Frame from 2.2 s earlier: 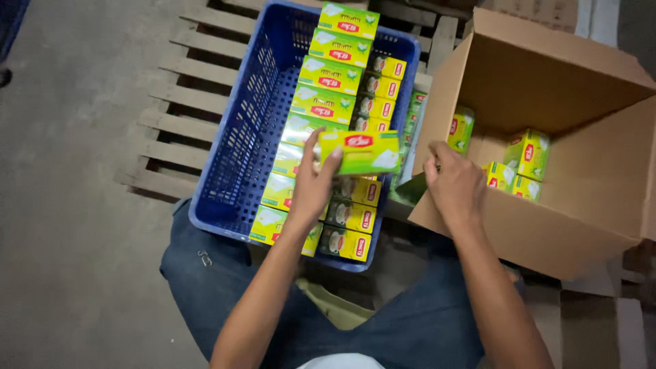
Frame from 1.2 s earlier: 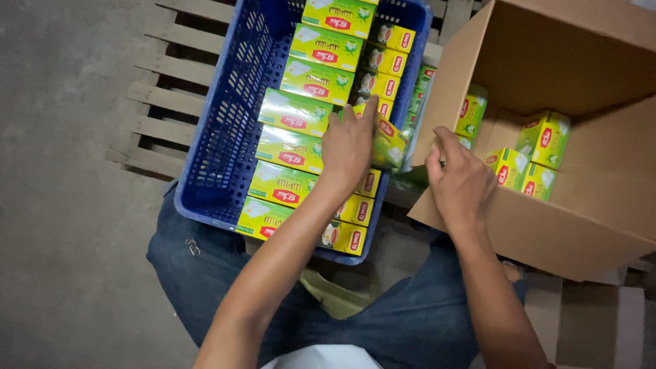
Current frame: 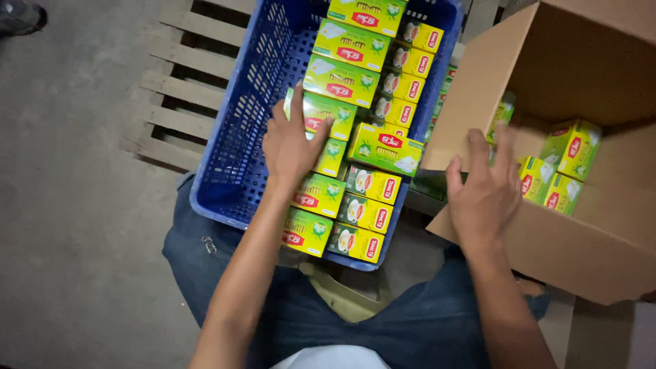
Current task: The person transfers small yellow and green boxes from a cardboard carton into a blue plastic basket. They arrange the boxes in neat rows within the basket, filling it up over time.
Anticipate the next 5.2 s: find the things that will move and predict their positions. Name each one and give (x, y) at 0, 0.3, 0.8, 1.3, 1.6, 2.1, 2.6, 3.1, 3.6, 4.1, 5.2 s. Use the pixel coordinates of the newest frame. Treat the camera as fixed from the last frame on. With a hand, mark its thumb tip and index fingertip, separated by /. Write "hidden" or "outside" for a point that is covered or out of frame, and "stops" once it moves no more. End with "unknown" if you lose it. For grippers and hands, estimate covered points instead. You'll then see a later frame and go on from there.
green and yellow tea box: (385, 150) (385, 150) (377, 141) (385, 130) (403, 120) (377, 129) (374, 136) (374, 131) (378, 136) stops
green and yellow tea box: (322, 114) (321, 113) (320, 113) (325, 113) (325, 113) (325, 114) (326, 112) (322, 113) (322, 115) (322, 115) (336, 74)
green and yellow tea box: (323, 156) (323, 155) (323, 154) (328, 155) (327, 155) (327, 155) (329, 155) (312, 150) (312, 151) (311, 153) (325, 112)
left hand: (331, 125)/(299, 92) (331, 125)/(305, 87) (331, 124)/(312, 91) (337, 124)/(314, 91) (336, 124)/(312, 94) (335, 124)/(310, 91) (335, 124)/(311, 89) (277, 137)/(286, 113) (266, 176)/(284, 143) (265, 194)/(278, 158) (289, 77)/(307, 57)
right hand: (461, 164)/(471, 141) (390, 170)/(397, 140) (375, 165)/(395, 126) (389, 152)/(413, 122) (405, 129)/(436, 105) (381, 141)/(401, 104) (375, 147)/(390, 109) (374, 162)/(387, 136) (352, 190)/(366, 160) (325, 221)/(347, 180) (359, 118)/(378, 98)

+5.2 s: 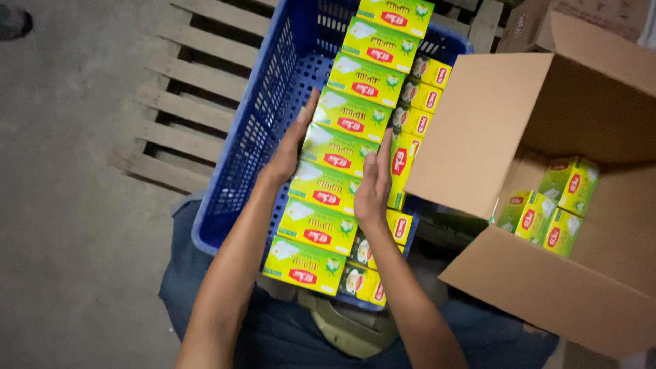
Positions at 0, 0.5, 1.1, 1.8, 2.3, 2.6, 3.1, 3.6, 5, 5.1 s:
green and yellow tea box: (527, 215) (527, 215) (527, 215) (527, 215) (527, 215) (527, 215) (527, 215) (527, 215) (567, 222) (580, 218)
open cardboard carton: (559, 190) (559, 190) (559, 190) (559, 190) (585, 191) (606, 196) (606, 213) (595, 210) (585, 202) (588, 203)
left hand: (308, 120)/(324, 98) (321, 70)/(337, 59) (331, 29)/(343, 26) (366, 66)/(347, 30) (519, 231)/(471, 187) (524, 236)/(495, 197) (529, 236)/(500, 190) (522, 230)/(513, 184) (500, 213)/(510, 164) (504, 213)/(519, 163)
right hand: (377, 161)/(393, 138) (407, 95)/(412, 85) (445, 39)/(426, 52) (498, 64)/(501, 44) (565, 240)/(561, 258) (580, 269)/(576, 282) (587, 261)/(578, 248) (548, 201)/(555, 190) (577, 236)/(575, 206) (594, 233)/(604, 211)

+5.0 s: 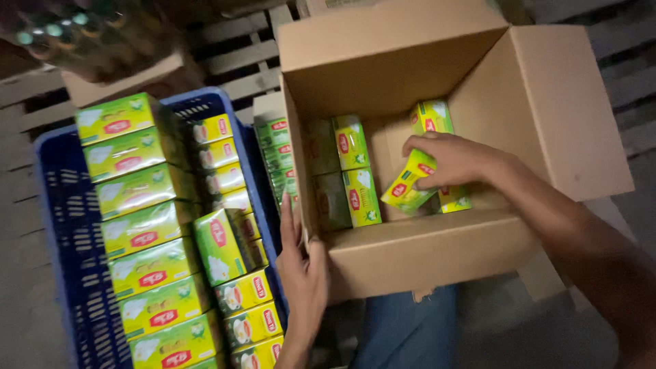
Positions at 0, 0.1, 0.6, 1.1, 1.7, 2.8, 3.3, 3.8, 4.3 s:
green and yellow tea box: (412, 181) (409, 178) (368, 168) (221, 225) (226, 233) (228, 237) (214, 246) stops
open cardboard carton: (420, 149) (419, 150) (419, 153) (408, 155) stops
left hand: (312, 247)/(286, 199) (310, 249)/(282, 201) (310, 269)/(278, 231) (273, 284)/(256, 257) outside/(203, 331) (82, 297)/(116, 258) (69, 307)/(121, 260) (58, 346)/(106, 291) outside/(130, 328)
right hand: (424, 192)/(410, 162) (424, 188)/(422, 158) (423, 212)/(387, 172) (227, 265)/(249, 221) (223, 259)/(249, 233) (224, 248)/(238, 228) (211, 264)/(223, 253) (216, 294)/(238, 260) outside/(231, 343)

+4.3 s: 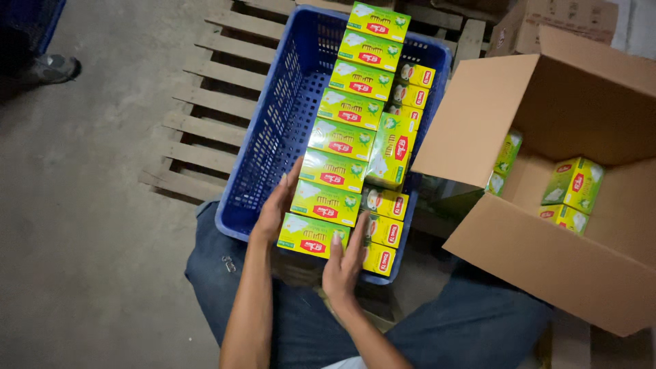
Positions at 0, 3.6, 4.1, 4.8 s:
green and yellow tea box: (508, 152) (569, 132) (479, 142) (432, 81)
left hand: (289, 183)/(305, 165) (244, 180)/(229, 180) (246, 182)/(231, 178) (247, 181)/(235, 176)
right hand: (341, 244)/(367, 222) (571, 150)/(563, 129) (505, 142)/(475, 150) (425, 80)/(465, 56)

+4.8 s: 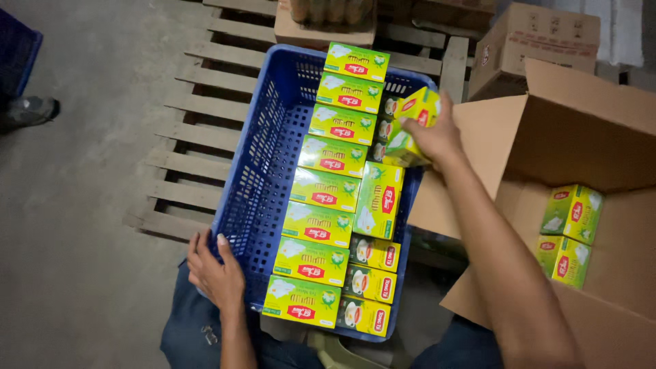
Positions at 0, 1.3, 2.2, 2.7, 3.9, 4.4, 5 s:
green and yellow tea box: (413, 126) (385, 138) stops
green and yellow tea box: (492, 228) (492, 228) (492, 228) (492, 228) (494, 234) (504, 234) (579, 167)
left hand: (221, 245)/(209, 238) (223, 243)/(211, 233) (267, 254)/(259, 232) (403, 244)/(395, 207) (393, 236)/(387, 203) (392, 236)/(392, 201) (386, 213)/(378, 176)
right hand: (405, 127)/(446, 97) (387, 141)/(390, 137) (467, 134)/(459, 111) (554, 216)/(539, 202) (484, 229)/(481, 207) (496, 244)/(492, 205) (580, 211)/(597, 148)

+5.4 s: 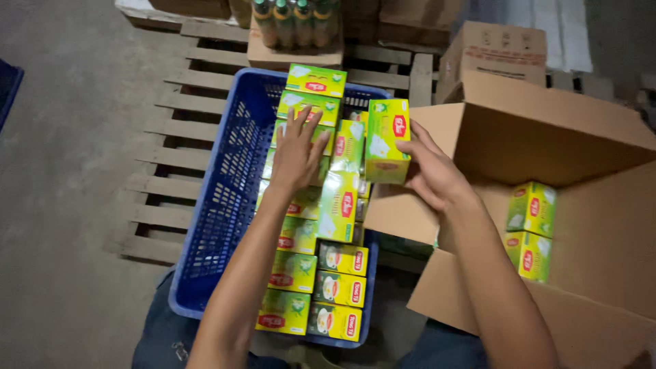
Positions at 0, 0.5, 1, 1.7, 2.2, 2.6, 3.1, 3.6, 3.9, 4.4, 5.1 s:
green and yellow tea box: (388, 139) (356, 125) (350, 132) (346, 142) (348, 148) (351, 149) stops
green and yellow tea box: (287, 137) (287, 137) (287, 137) (287, 137) (287, 137) (287, 137) (287, 137) (287, 137) (287, 137) (304, 137) (308, 143)
green and yellow tea box: (273, 165) (273, 165) (273, 165) (273, 165) (273, 165) (273, 165) (273, 165) (273, 165) (273, 165) (300, 167) (301, 173)
left hand: (330, 141)/(323, 119) (329, 130)/(334, 119) (318, 122)/(337, 124) (334, 135)/(332, 117) (332, 138)/(342, 119) (337, 138)/(342, 119) (243, 168)/(251, 153) (265, 181)/(281, 177) (270, 184)/(283, 180) (277, 128)/(285, 113) (306, 247)/(302, 208)
right hand: (399, 148)/(406, 124) (349, 139)/(377, 118) (350, 153)/(361, 136) (343, 132)/(370, 138) (356, 150)/(360, 139) (341, 162)/(359, 151) (362, 174)/(363, 164) (362, 186)/(356, 177) (367, 174)/(348, 170) (363, 161)/(350, 154) (519, 218)/(508, 204)

